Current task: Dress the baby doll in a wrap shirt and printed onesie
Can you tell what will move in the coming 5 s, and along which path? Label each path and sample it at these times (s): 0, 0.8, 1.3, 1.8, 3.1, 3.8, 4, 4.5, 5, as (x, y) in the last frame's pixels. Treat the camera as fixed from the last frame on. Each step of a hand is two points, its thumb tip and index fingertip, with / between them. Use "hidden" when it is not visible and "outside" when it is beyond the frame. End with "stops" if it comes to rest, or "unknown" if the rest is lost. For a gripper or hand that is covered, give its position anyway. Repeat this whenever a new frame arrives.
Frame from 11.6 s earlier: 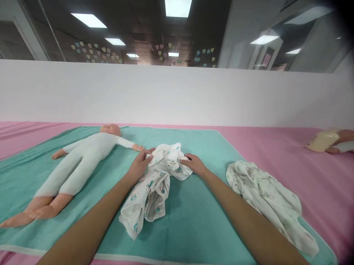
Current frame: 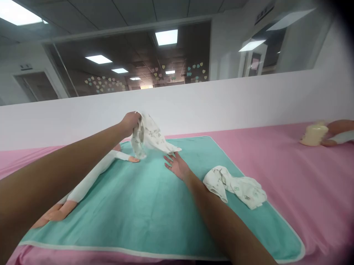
white wrap shirt with faint print: (149, 136) (154, 150) (149, 164) (153, 175) (157, 176) (157, 172) (158, 172) (159, 171) (161, 169)
left hand: (141, 120)/(143, 121) (119, 142)/(124, 141) (135, 147)/(134, 150) unknown
right hand: (174, 154)/(170, 151) (192, 149)/(190, 152) (208, 146)/(201, 145) (171, 168)/(170, 161) (184, 153)/(182, 157) (185, 152)/(186, 153) (186, 152)/(185, 149) (183, 162)/(183, 162) (194, 156)/(192, 155)

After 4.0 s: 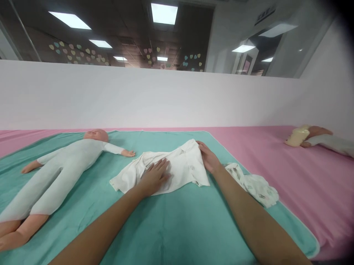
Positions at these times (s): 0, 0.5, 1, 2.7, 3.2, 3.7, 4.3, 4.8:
white wrap shirt with faint print: (164, 170) (165, 168) (166, 166) (166, 170) (166, 170) (161, 169) (158, 169) (169, 179)
left hand: (169, 174)/(170, 162) (149, 163)/(148, 158) (151, 166)/(150, 153) (164, 180)/(168, 173) (164, 178)/(167, 169) (175, 186)/(175, 186) (172, 187)/(173, 188) (170, 178)/(172, 176)
right hand: (198, 147)/(196, 144) (194, 159)/(192, 159) (204, 152)/(203, 151) unknown

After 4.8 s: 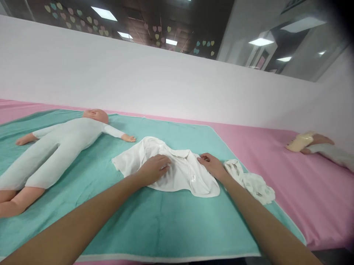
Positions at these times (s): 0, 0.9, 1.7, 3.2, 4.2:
white wrap shirt with faint print: (169, 168) (172, 165) (171, 166) (165, 157) (164, 158)
left hand: (170, 167)/(173, 165) (172, 170)/(178, 157) (166, 163)/(169, 153) (155, 151)/(156, 139) (160, 154)/(158, 148)
right hand: (200, 157)/(201, 158) (211, 152)/(209, 150) (194, 159)/(188, 154) (176, 151)/(179, 143) (168, 148)/(170, 146)

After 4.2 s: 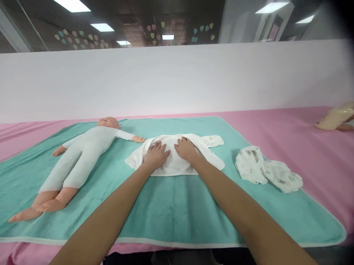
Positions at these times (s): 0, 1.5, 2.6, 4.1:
left hand: (169, 151)/(166, 145) (149, 173)/(152, 174) (155, 170)/(142, 177) (135, 147)/(127, 153)
right hand: (176, 145)/(178, 142) (172, 175)/(176, 175) (200, 179)/(203, 174) (167, 161)/(171, 150)

